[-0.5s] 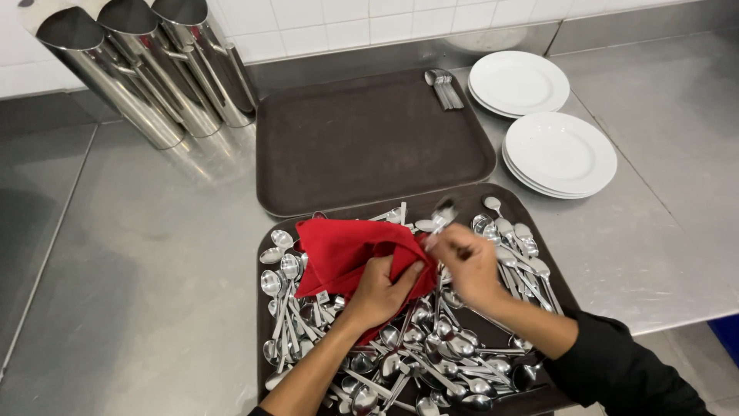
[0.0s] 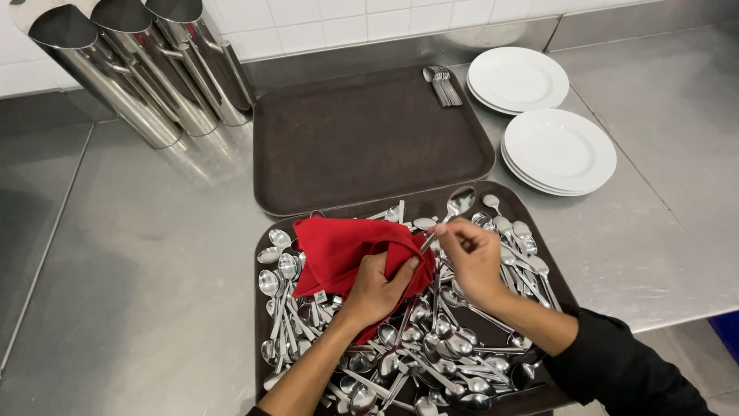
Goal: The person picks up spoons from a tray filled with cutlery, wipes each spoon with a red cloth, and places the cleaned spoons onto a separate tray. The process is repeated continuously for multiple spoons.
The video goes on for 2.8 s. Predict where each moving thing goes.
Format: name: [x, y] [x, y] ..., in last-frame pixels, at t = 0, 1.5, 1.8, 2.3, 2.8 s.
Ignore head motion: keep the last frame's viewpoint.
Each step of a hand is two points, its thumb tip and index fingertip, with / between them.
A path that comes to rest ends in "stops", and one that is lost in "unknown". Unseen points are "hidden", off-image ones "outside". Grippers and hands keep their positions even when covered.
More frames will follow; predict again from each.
small metal spoon: [442, 224] [450, 98] [437, 89] [441, 89] hidden
left hand: [421, 258]/[410, 286] [414, 267]/[397, 278] [414, 271]/[403, 274] [413, 270]/[403, 275] [346, 226]/[347, 255]
right hand: [437, 227]/[430, 238] [446, 99]/[450, 106] [430, 94]/[436, 96] [434, 84]/[441, 92] [489, 209]/[493, 213]

